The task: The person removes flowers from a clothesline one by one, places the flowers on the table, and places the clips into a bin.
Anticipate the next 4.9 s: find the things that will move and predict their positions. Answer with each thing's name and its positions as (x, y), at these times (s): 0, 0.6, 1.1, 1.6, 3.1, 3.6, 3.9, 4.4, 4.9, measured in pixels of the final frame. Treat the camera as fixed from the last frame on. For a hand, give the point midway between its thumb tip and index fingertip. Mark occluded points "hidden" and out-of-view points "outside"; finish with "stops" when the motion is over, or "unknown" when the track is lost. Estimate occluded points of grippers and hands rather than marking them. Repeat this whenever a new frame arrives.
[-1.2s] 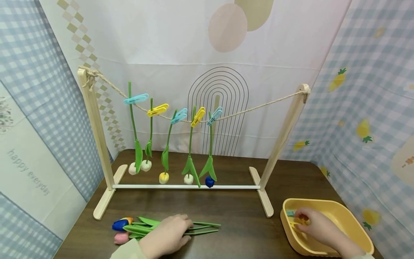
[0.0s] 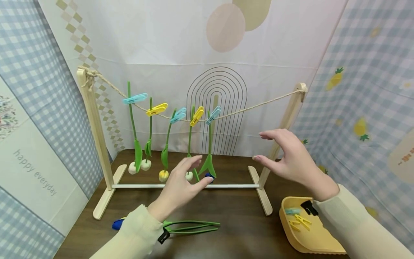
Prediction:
blue tulip: (210, 158) (210, 158) (210, 158) (210, 158) (211, 162) (208, 165) (203, 168) (199, 174) (197, 184)
light blue clothespin: (213, 115) (213, 115) (213, 115) (213, 115) (213, 121) (217, 117) (223, 123) (238, 142) (252, 160)
left hand: (209, 168) (214, 158) (213, 148) (215, 144) (214, 146) (213, 152) (210, 158) (209, 167) (208, 182)
right hand: (260, 146) (245, 131) (226, 118) (218, 113) (217, 119) (224, 115) (228, 124) (241, 144) (253, 161)

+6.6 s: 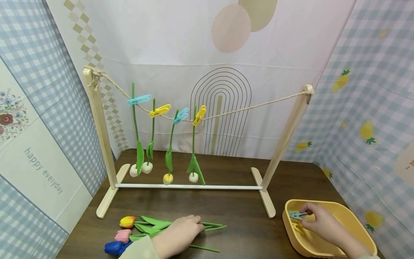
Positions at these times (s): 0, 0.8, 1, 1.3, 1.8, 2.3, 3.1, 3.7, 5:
left hand: (202, 233) (201, 239) (201, 239) (201, 238) (205, 209) (196, 180) (197, 159) (198, 146) (199, 144)
right hand: (300, 218) (300, 224) (300, 224) (299, 221) (294, 198) (275, 177) (249, 144) (222, 122) (203, 114)

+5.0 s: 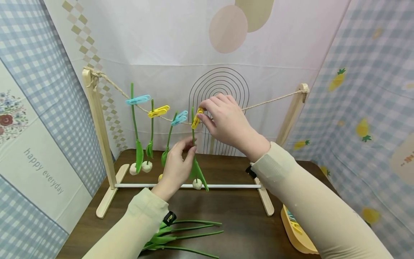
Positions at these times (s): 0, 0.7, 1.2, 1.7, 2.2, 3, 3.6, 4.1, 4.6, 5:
white tulip: (195, 154) (194, 154) (193, 158) (192, 161) (186, 165) (185, 186) (173, 208) (169, 220) (168, 224) (169, 224)
yellow clothespin: (197, 119) (197, 122) (200, 116) (204, 114) (214, 129) (244, 158) (272, 182) (292, 199) (294, 210) (294, 212)
left hand: (198, 143) (197, 144) (197, 150) (195, 153) (192, 160) (198, 184) (195, 206) (190, 219) (190, 226) (190, 227)
right hand: (201, 113) (201, 118) (205, 114) (211, 111) (219, 130) (245, 157) (276, 183) (294, 199) (296, 209) (295, 212)

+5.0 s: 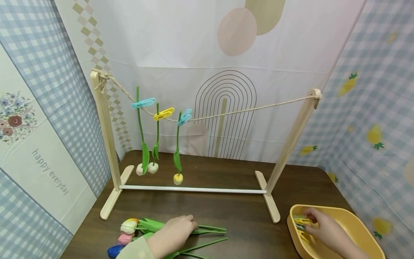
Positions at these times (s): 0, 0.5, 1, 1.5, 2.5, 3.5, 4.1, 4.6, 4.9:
left hand: (194, 232) (195, 233) (195, 233) (201, 213) (186, 171) (183, 148) (184, 144) (184, 141) (183, 139)
right hand: (302, 220) (303, 222) (301, 214) (289, 195) (258, 166) (228, 139) (204, 124) (189, 116) (187, 116)

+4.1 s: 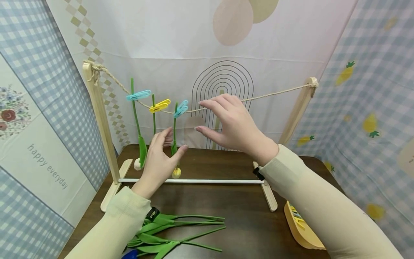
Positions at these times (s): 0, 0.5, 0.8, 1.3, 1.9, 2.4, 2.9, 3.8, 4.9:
yellow tulip: (175, 142) (175, 142) (178, 146) (177, 149) (178, 153) (175, 158) (172, 164) (174, 190) (170, 215)
light blue clothespin: (181, 109) (181, 109) (180, 111) (180, 116) (181, 113) (195, 108) (216, 126) (255, 162) (298, 193)
left hand: (181, 137) (182, 134) (181, 132) (179, 134) (181, 138) (182, 143) (186, 153) (196, 186) (197, 215)
right hand: (200, 116) (185, 108) (184, 108) (183, 114) (188, 113) (201, 109) (221, 128) (258, 164) (300, 195)

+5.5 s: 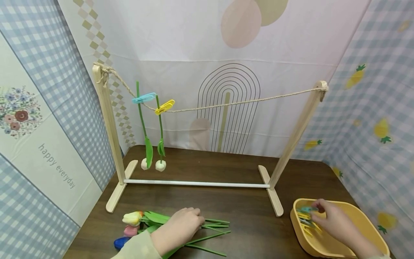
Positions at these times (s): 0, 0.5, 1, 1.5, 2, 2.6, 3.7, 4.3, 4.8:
yellow tulip: (176, 222) (175, 227) (173, 230) (171, 241) stops
left hand: (202, 226) (201, 230) (199, 233) (199, 234) (201, 224) (182, 161) (168, 127) stops
right hand: (310, 212) (311, 216) (311, 217) (307, 211) (283, 188) (245, 151) (178, 109) (171, 108) (170, 112)

